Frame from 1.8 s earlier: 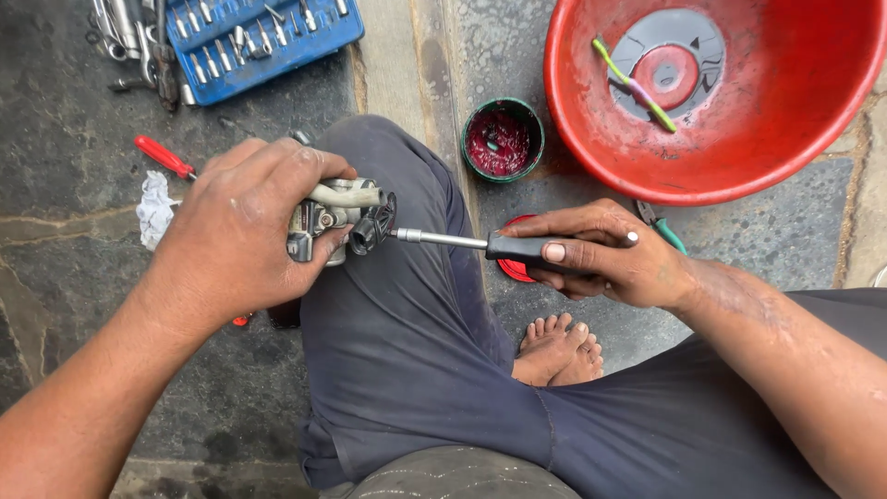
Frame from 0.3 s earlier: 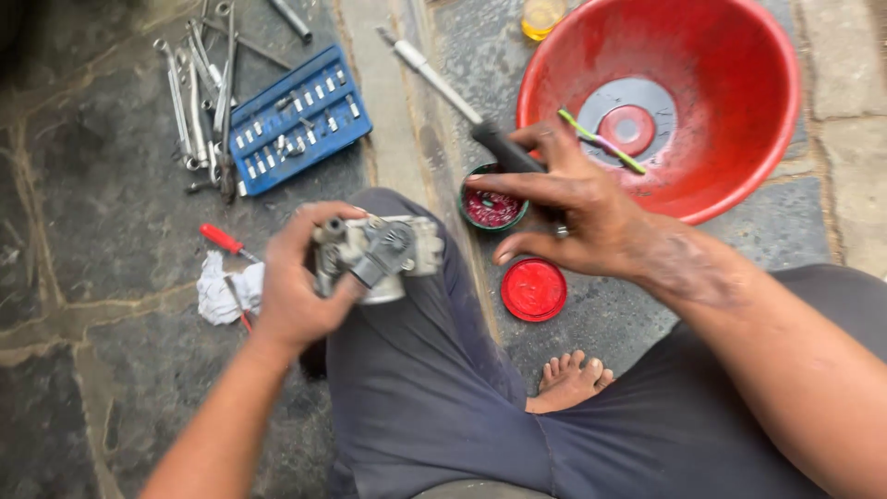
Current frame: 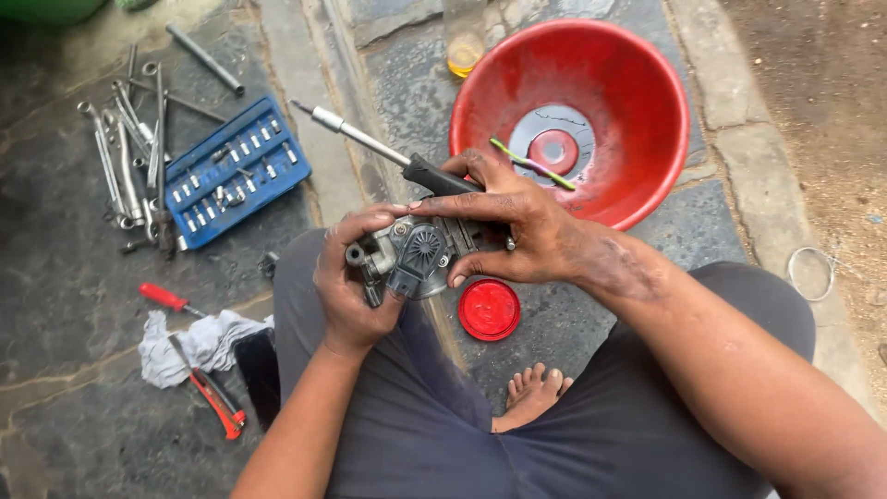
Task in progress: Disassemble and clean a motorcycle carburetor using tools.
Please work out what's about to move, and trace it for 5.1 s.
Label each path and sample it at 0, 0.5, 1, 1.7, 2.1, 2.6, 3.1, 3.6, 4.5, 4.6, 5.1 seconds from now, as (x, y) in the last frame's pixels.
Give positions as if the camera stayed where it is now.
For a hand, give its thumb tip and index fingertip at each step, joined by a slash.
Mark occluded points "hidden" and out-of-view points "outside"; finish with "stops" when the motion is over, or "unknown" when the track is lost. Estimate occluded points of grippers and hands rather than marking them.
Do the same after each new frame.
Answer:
grey metal carburetor body: (409, 256) (412, 241) (406, 229) (406, 228) (406, 229) (405, 228) (403, 227) (398, 232) (385, 211) (385, 210) (374, 203)
black T-handle screwdriver: (420, 172) (403, 167) (410, 149) (405, 155) (406, 157) (406, 155) (406, 155) (399, 173) (418, 147) (437, 131) (463, 215)
left hand: (419, 271)/(389, 219) (428, 251)/(385, 212) (443, 249)/(387, 208) (432, 242)/(379, 201) (437, 246)/(385, 205) (438, 249)/(385, 206) (430, 242)/(379, 203) (422, 241)/(375, 205) (387, 220)/(353, 187) (370, 203)/(354, 181) (340, 198)/(354, 182)
right hand: (458, 294)/(418, 212) (433, 296)/(403, 210) (427, 285)/(427, 194) (430, 284)/(405, 182) (427, 280)/(417, 191) (426, 280)/(417, 191) (430, 287)/(412, 184) (429, 262)/(411, 193) (464, 215)/(457, 154) (483, 199)/(484, 134) (526, 255)/(527, 219)

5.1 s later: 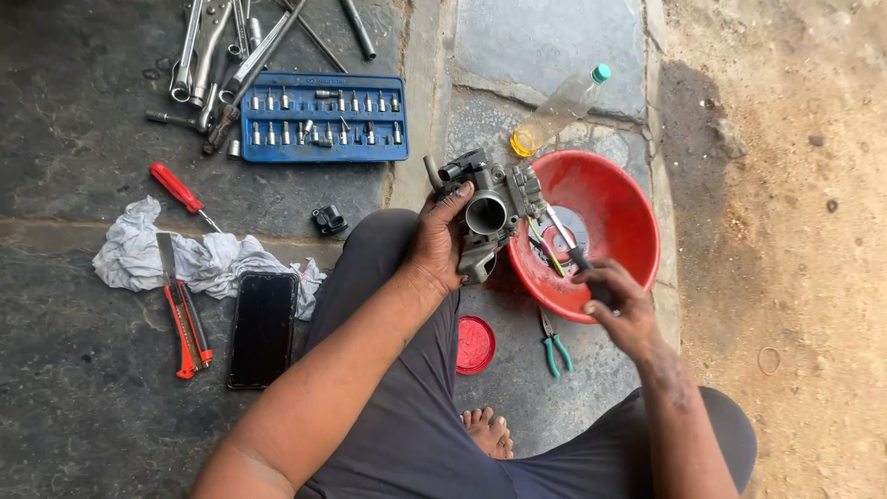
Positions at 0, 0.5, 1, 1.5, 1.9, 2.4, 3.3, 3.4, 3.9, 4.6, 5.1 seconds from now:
grey metal carburetor body: (488, 208) (489, 204) (510, 201) (503, 211) (529, 196) (525, 211) (493, 224) (491, 233) (532, 314) (526, 339) (527, 263)
black T-handle screwdriver: (579, 258) (526, 322) (588, 340) (186, 273) (170, 269) stops
small black plastic sensor: (328, 219) (328, 219) (328, 219) (328, 219) (328, 219) (361, 241) (590, 420) (611, 428) (647, 313) (603, 357) (558, 299)
left hand: (467, 187)/(469, 179) (455, 181)/(488, 186) (490, 180)/(485, 182) (487, 194)/(481, 193) (505, 193)/(495, 194) (495, 212)/(512, 198) (485, 205)/(474, 189) (482, 211)/(472, 194) (520, 289)/(569, 277) (508, 304)/(572, 285) (516, 254)/(521, 227)
right hand: (579, 308)/(579, 281) (521, 358)/(524, 329) (602, 415)/(610, 363) (236, 314)/(201, 295) (344, 249)/(323, 211) (382, 267)/(364, 221) (619, 416)/(594, 393) (640, 419)/(612, 401) (645, 319)/(632, 280) (582, 384)/(573, 335) (550, 289)/(552, 251)

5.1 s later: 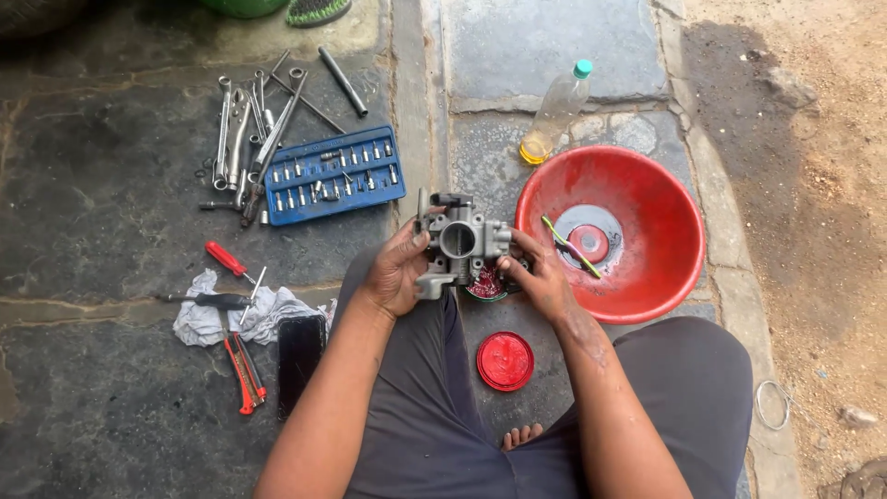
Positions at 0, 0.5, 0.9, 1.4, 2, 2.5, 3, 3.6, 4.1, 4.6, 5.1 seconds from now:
grey metal carburetor body: (460, 244) (477, 242) (451, 255) (465, 245) (499, 249) (488, 241) (497, 263) (489, 248) (489, 247) (515, 245) (484, 197)
small black plastic sensor: (511, 276) (514, 289) (474, 299) (504, 267) (517, 273) (527, 277) hidden hidden (528, 262) (560, 263) (587, 270)
left hand: (422, 232)/(442, 212) (447, 252)/(448, 196) (401, 220)/(435, 196) (430, 219)/(445, 201) (447, 227)/(469, 216) (430, 216)/(462, 220) (442, 259)/(467, 211) (435, 232)/(461, 207) (441, 220)/(481, 224) (468, 206)/(523, 218) (432, 182)/(488, 182)
right hand: (497, 266)/(501, 232) (519, 258)/(497, 256) (478, 265)/(461, 287) (504, 243)/(501, 228) (549, 239)/(534, 235) (539, 248)/(532, 239) (538, 244)/(524, 234) (554, 231)/(534, 236) (541, 228)/(532, 235) (575, 225)/(556, 225) (615, 270)/(597, 242)

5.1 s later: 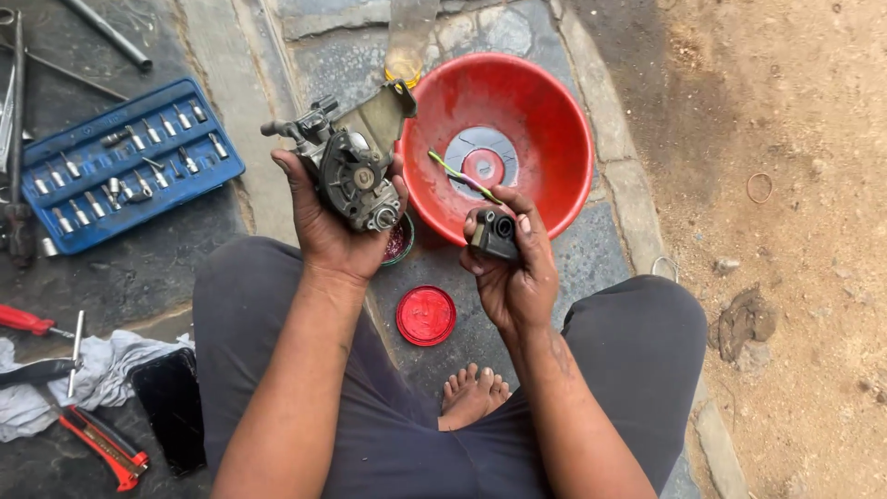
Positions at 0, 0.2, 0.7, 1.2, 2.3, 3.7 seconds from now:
grey metal carburetor body: (352, 164) (345, 169) (341, 191) (360, 235) (456, 285) (493, 216)
small black plastic sensor: (496, 234) (464, 227) (458, 230) (431, 288) (417, 335) hidden
left hand: (275, 160)/(352, 143) (272, 166)/(349, 148) (251, 211)/(336, 147) (263, 205)/(348, 181) (358, 255)/(445, 196) (457, 197)/(500, 183)
right hand: (524, 222)/(498, 190) (494, 226)/(465, 193) (454, 251)/(455, 199) (417, 273)/(404, 243) (480, 307)/(481, 243) (547, 160)/(557, 103)

